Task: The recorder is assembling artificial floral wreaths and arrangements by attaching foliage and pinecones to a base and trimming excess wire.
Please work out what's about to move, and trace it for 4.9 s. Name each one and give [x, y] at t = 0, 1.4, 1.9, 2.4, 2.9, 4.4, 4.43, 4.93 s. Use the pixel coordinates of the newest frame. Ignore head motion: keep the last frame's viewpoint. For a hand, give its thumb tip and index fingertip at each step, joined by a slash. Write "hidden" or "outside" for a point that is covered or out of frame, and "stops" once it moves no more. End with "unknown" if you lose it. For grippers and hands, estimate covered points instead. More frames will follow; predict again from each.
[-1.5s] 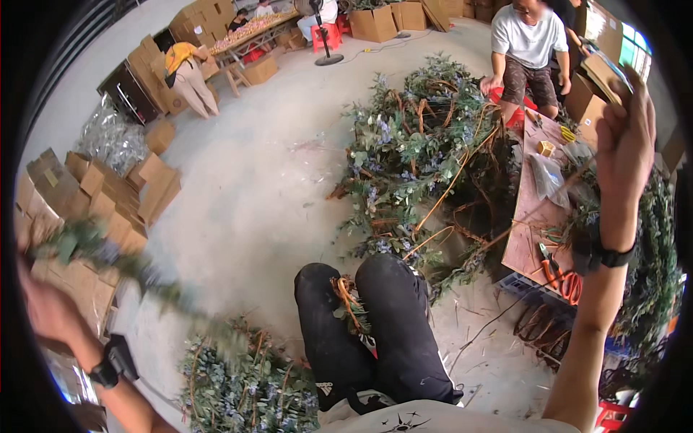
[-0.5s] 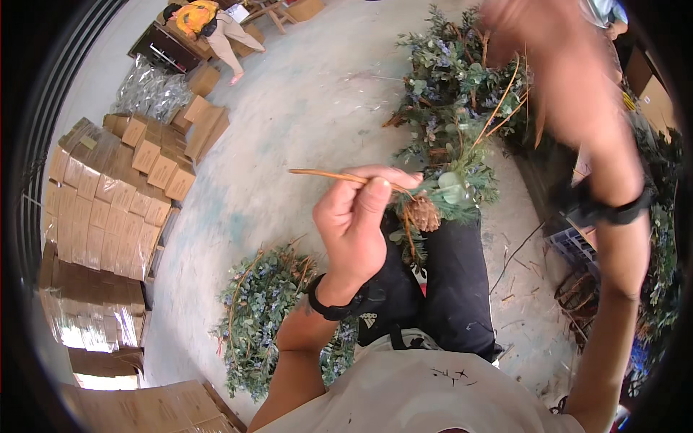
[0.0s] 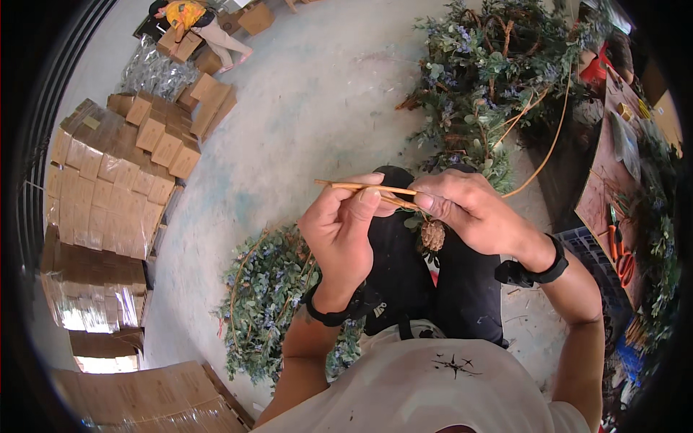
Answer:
artificial leafy garland with pinecone and brown stems: [449, 200] [465, 189] [479, 195] [491, 186] [493, 164] [472, 159] [473, 159] [479, 158]
left hand: [366, 185]/[376, 175] [371, 243]/[375, 251] [386, 225]/[400, 213] [421, 266]/[418, 274] [421, 227]/[430, 239] [427, 199]/[415, 187] [427, 198]/[415, 183] [432, 200]/[431, 174]
right hand: [423, 203]/[411, 191] [429, 237]/[426, 230] [445, 226]/[447, 218] [452, 250]/[453, 250] [470, 195]/[460, 181] [438, 180]/[418, 171] [437, 182]/[418, 172] [437, 187]/[425, 171]

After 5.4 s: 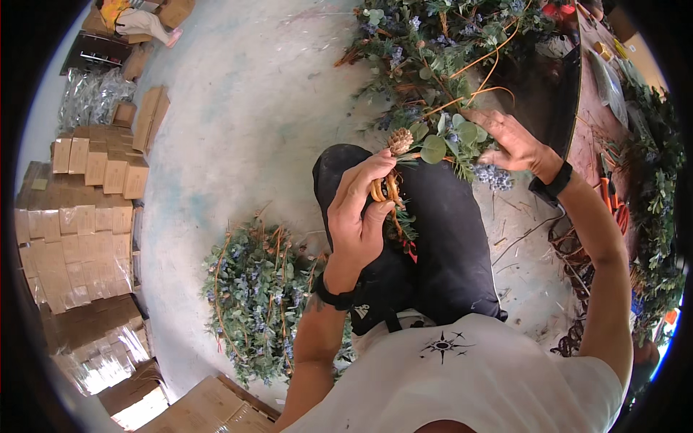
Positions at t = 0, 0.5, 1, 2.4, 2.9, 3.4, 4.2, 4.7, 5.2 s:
artificial leafy garland with pinecone and brown stems: [435, 146] [437, 150] [396, 131] [386, 138] [401, 136] [396, 138] [405, 136] [400, 136] [399, 135]
left hand: [392, 195]/[385, 165] [390, 196]/[383, 166] [399, 193]/[394, 164] [403, 192]/[394, 162] [358, 190]/[357, 183] [370, 195]/[367, 171] [377, 198]/[364, 169] stops
right hand: [478, 163]/[465, 111] [481, 149]/[479, 138] [422, 114]/[401, 108] [393, 195]/[385, 176] [377, 202]/[364, 187] [597, 178]/[599, 164] [619, 179]/[622, 174] [623, 179]/[622, 171] [630, 186]/[631, 181]

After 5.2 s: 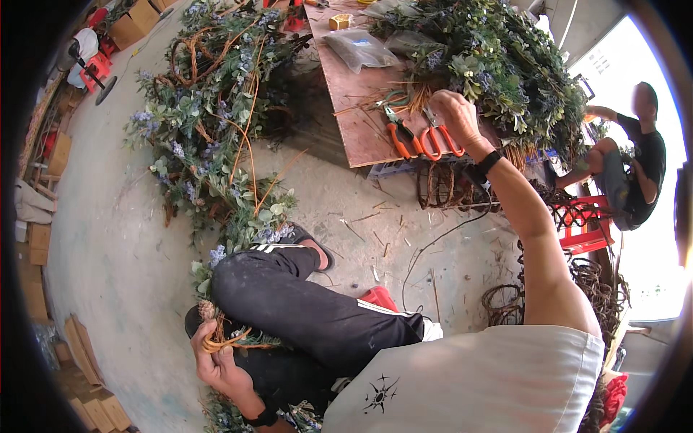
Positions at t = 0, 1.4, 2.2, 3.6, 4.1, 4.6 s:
artificial leafy garland with pinecone and brown stems: [205, 286] [205, 288] [202, 293] [196, 303] stops
left hand: [223, 343]/[208, 323] [229, 338]/[212, 321] [233, 341]/[214, 323] [246, 330]/[205, 321] [244, 326]/[222, 336] [242, 328]/[226, 337]
right hand: [437, 104]/[434, 98] [404, 83]/[396, 78] [370, 136]/[365, 135] [258, 295]/[234, 311] [248, 290]/[225, 312] [250, 292]/[221, 309]

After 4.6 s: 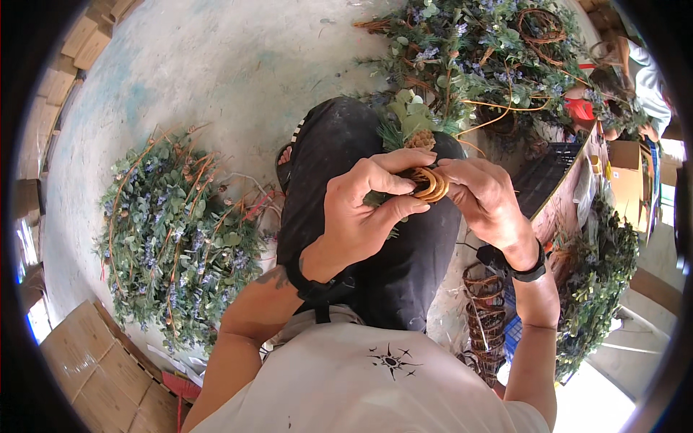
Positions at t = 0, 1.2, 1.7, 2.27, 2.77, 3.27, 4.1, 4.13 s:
artificial leafy garland with pinecone and brown stems: [413, 123] [417, 126] [414, 155] [439, 134] [438, 134] [434, 131] [422, 125] [423, 127]
short brown wire tie: hidden [546, 170] [407, 170] [408, 174] [393, 189] [415, 198] [409, 157] [406, 158]
left hand: [424, 203]/[405, 186] [409, 196]/[404, 195] [405, 197]/[391, 185] [408, 194]/[427, 150] [413, 193]/[430, 171] [419, 195]/[435, 179] [419, 195]/[406, 139] [414, 192]/[409, 141]
right hand: [446, 190]/[438, 169] [449, 214]/[451, 211] [433, 152]/[434, 142] [430, 188]/[426, 172] [407, 220]/[412, 205] [414, 226]/[426, 224] [431, 159]/[434, 156] [429, 164]/[429, 163]

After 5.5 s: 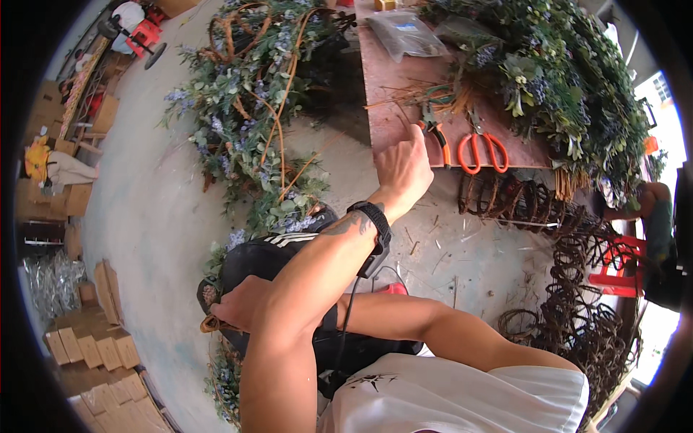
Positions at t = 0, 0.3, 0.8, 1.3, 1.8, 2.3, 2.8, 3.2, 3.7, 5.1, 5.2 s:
artificial leafy garland with pinecone and brown stems: [213, 276] [221, 273] [219, 283] [210, 280] [212, 287] [209, 290] [205, 286] [220, 283] [222, 273] [206, 283] [206, 284]
orange-handled pliers: [432, 130] [421, 135] [303, 239] [265, 338] [277, 327] [277, 328] [268, 335] [269, 337] [265, 330] [289, 363] [288, 360]
left hand: [425, 158]/[412, 138] [417, 146]/[409, 148] [305, 288]/[315, 271] [277, 353]/[286, 342] [283, 341]/[294, 334] [281, 339]/[293, 334] [266, 344]/[288, 355] [261, 345]/[284, 347] [261, 343]/[281, 349] [291, 381]/[286, 368] [287, 378]/[280, 365]
right hand: [259, 319]/[257, 314] [248, 315]/[246, 310] [246, 309]/[240, 297] [240, 304]/[233, 294] [246, 311]/[240, 307] [244, 314]/[243, 311] [259, 315]/[222, 302] [248, 334]/[235, 309] [241, 312]/[238, 297] [243, 331]/[250, 321] [240, 329]/[247, 318]

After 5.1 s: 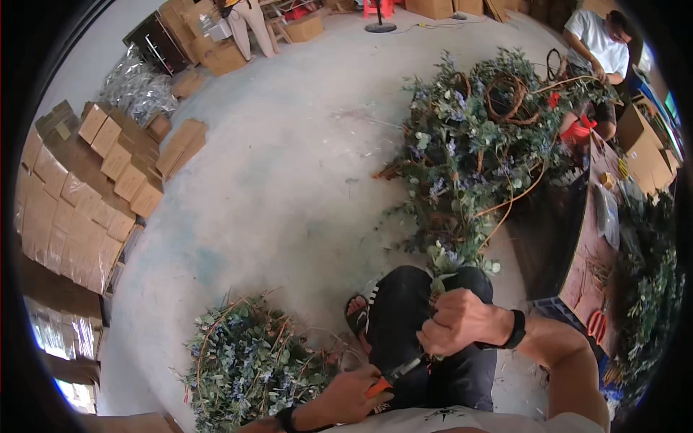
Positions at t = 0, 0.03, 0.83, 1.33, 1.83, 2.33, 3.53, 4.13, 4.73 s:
orange-handled pliers: [390, 379] [392, 376] [371, 317] [403, 298] [393, 306] [403, 309] [397, 314] [400, 319] [395, 322]
short brown wire tie: hidden hidden [428, 317] [439, 312] [441, 312] [444, 310] [439, 319] hidden hidden
left hand: [391, 398]/[386, 382] [387, 393]/[382, 376] [371, 331]/[361, 321] [400, 307]/[397, 300] [375, 296]/[374, 299] [386, 290]/[386, 293] [388, 317]/[383, 301] [394, 327]/[380, 328] [375, 324]/[372, 312]
right hand: [420, 333]/[443, 330] [420, 329]/[443, 326] [439, 322]/[443, 303] [444, 316]/[450, 298] [445, 317]/[452, 299] [446, 319]/[454, 298] [446, 324]/[448, 301] stops

